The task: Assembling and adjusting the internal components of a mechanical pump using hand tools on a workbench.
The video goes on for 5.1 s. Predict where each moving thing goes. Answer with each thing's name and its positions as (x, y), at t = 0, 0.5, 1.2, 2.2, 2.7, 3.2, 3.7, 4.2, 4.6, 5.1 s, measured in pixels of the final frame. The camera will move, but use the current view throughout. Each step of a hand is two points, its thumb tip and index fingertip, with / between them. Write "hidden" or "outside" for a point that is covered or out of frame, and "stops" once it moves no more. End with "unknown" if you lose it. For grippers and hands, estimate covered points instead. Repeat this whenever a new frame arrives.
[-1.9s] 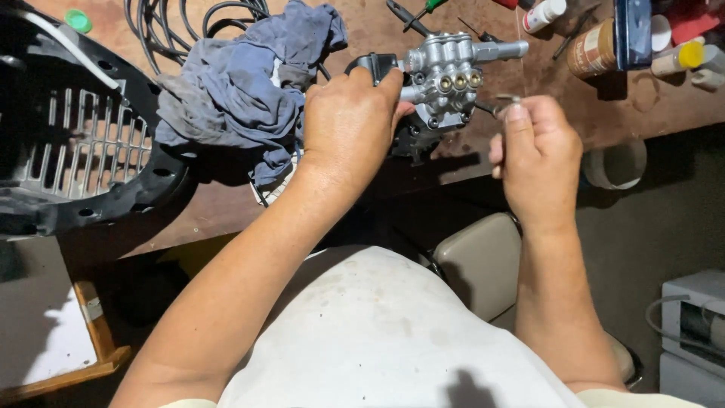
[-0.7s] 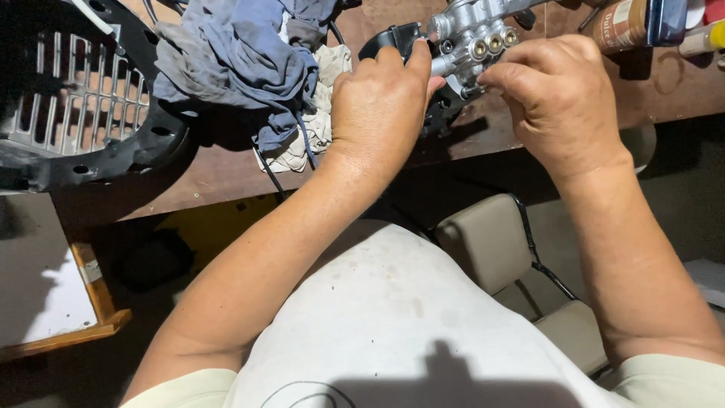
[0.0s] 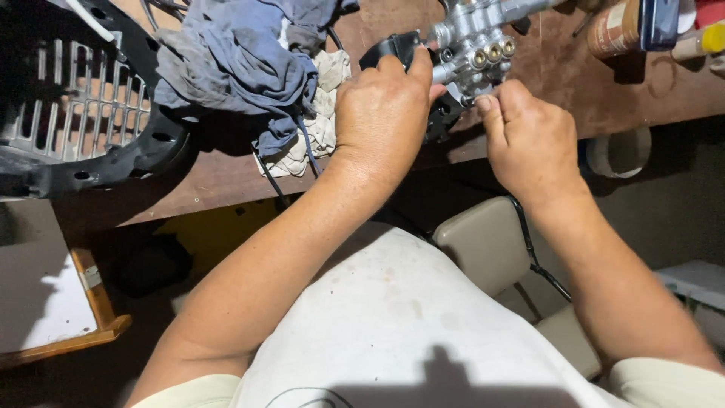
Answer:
metal hex key: (483, 100) (479, 107) (488, 98) (485, 100) (487, 99) (490, 111) (481, 102) (510, 85) (510, 83) (504, 81)
right hand: (487, 94)/(498, 112) (493, 100)/(481, 116) (522, 115)/(490, 93) (489, 98)/(488, 109) (482, 109)/(474, 136) (469, 124)/(467, 164) (477, 93)/(449, 133) (522, 90)/(512, 94) (517, 86)/(518, 78) (521, 82)/(511, 69)

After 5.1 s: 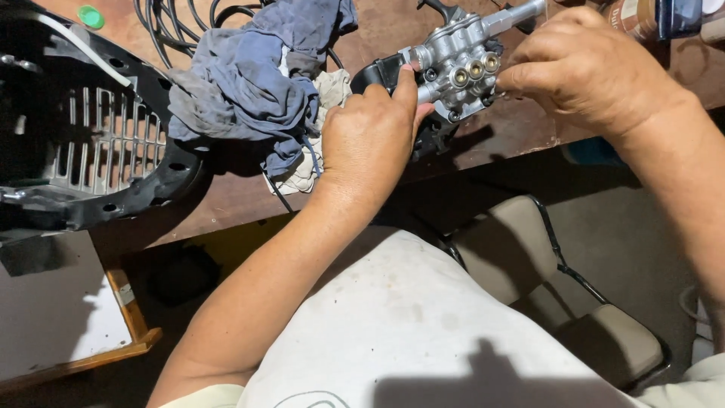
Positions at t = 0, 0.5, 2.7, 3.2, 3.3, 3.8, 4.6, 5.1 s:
silver pump and motor assembly: (442, 91) (440, 89) (436, 82) (456, 96) (463, 98) (454, 103) (438, 82) (430, 83)
metal hex key: (497, 92) (499, 93) hidden hidden hidden hidden (495, 81) (479, 85)
left hand: (432, 105)/(403, 68) (430, 107)/(403, 68) (456, 74)/(446, 69) (445, 52)/(451, 27) (469, 58)/(458, 13) (457, 81)/(448, 69) (419, 107)/(400, 70) (415, 104)/(389, 66)

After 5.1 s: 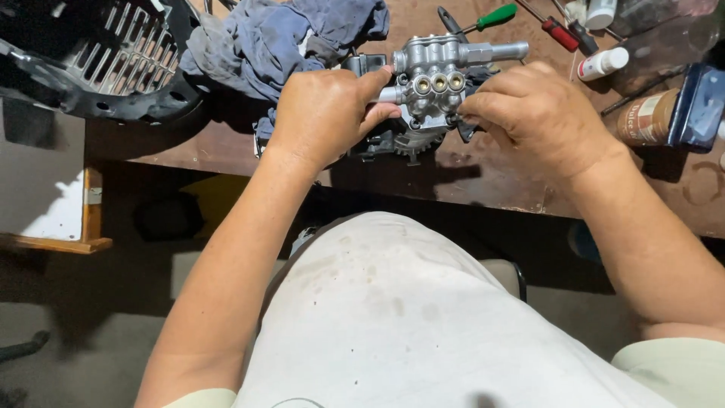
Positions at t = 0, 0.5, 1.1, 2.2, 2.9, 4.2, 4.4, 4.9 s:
silver pump and motor assembly: (417, 97) (416, 98) (424, 97) (450, 95) (429, 92) (404, 106) stops
metal hex key: (460, 114) (459, 115) (461, 117) (480, 117) (500, 99) (462, 64) (459, 64) (451, 67)
left hand: (397, 112)/(385, 70) (397, 110)/(386, 70) (402, 107)/(391, 64) (433, 113)/(415, 69) (410, 106)/(397, 61) (392, 111)/(385, 73) stops
right hand: (485, 115)/(467, 106) (463, 116)/(496, 115) (466, 112)/(491, 131) (486, 115)/(492, 145) (511, 105)/(507, 100) (475, 54)/(477, 61) (467, 59)/(473, 59) (487, 41)/(472, 62)

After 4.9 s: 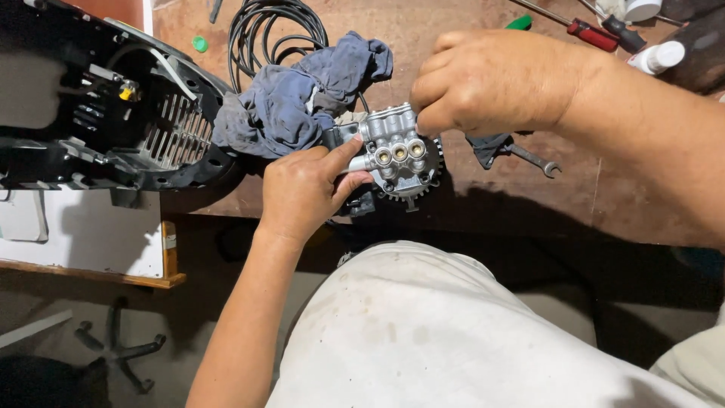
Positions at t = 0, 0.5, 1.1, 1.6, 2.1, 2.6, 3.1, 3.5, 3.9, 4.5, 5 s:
silver pump and motor assembly: (391, 159) (393, 156) (394, 154) (392, 154) (393, 153) (413, 160) (415, 157) (415, 157) (415, 157) (387, 152) (394, 152)
metal hex key: (419, 131) (425, 126) (430, 126) (433, 121) (429, 122) (430, 123) (446, 118) (445, 112) (442, 110) (433, 143) (437, 143)
left hand: (370, 175)/(358, 140) (372, 174)/(358, 141) (371, 173)/(357, 139) (370, 172)/(359, 138) (372, 173)/(358, 138) (417, 140)/(407, 122) (428, 123)/(424, 119) (429, 120)/(423, 119) (427, 121)/(419, 125) (373, 168)/(335, 152) (377, 171)/(345, 148)
right hand: (454, 101)/(438, 125) (464, 115)/(442, 121) (458, 134)/(434, 129) (453, 117)/(443, 114) (437, 120)/(436, 117) (441, 117)/(435, 116) (467, 119)/(464, 109) (461, 101)/(461, 98) (463, 101)/(447, 100) (440, 158)/(457, 152) (443, 154)/(435, 152)

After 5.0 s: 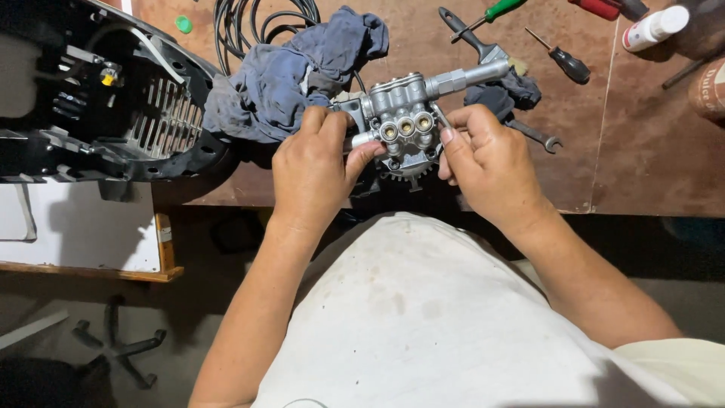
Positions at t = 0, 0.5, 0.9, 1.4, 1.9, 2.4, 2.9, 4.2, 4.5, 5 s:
silver pump and motor assembly: (397, 131) (397, 139) (397, 137) (398, 135) (394, 134) (394, 129) (396, 129) (410, 117) (422, 117) (425, 114)
metal hex key: (443, 119) (467, 85) (451, 84) (437, 92) (447, 100) (428, 83) (441, 89) hidden hidden hidden
left hand: (381, 151)/(346, 128) (388, 148)/(344, 134) (382, 150)/(343, 127) (386, 150)/(347, 127) (386, 149)/(348, 129) (385, 144)/(347, 126) (387, 145)/(348, 126) (400, 127)/(356, 105) (412, 125)/(367, 100) (416, 126)/(364, 112)
right hand: (450, 130)/(441, 129) (480, 90)/(472, 74) (467, 81)/(453, 78) (453, 77)/(442, 73) (466, 89)/(461, 81) (445, 60)/(428, 68) (471, 71)/(462, 70) (432, 128)/(491, 87) (447, 122)/(496, 111) (447, 126)/(481, 126)

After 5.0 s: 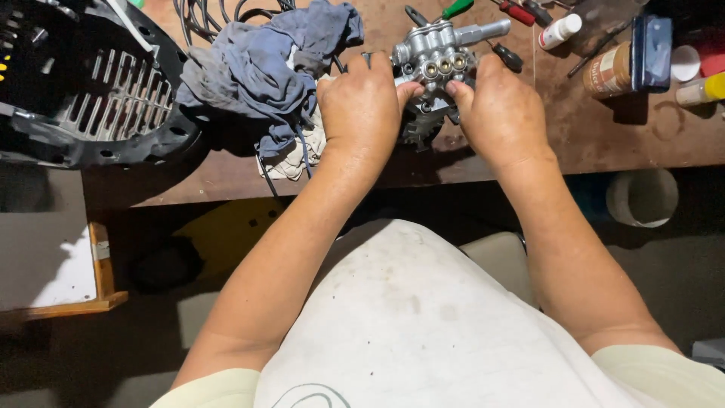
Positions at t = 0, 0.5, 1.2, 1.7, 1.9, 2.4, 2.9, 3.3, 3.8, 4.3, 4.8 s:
silver pump and motor assembly: (428, 79) (417, 82) (413, 86) (412, 84) (410, 86) (414, 84) stops
metal hex key: hidden (490, 24) (452, 49) (446, 50) (432, 47) (442, 52) (449, 49) (452, 55) (450, 49) (459, 54) (458, 54)
left hand: (422, 90)/(376, 75) (410, 95)/(367, 73) (406, 96)/(365, 67) stops
right hand: (452, 85)/(482, 84) (501, 31)/(493, 26) (462, 39)/(448, 40) (453, 42)/(443, 47) (437, 36)/(432, 38) (453, 41)/(443, 44) (461, 38)/(456, 36) (481, 47)/(458, 47) (467, 49)/(455, 42) (468, 57)/(465, 56) (468, 59)/(466, 55)

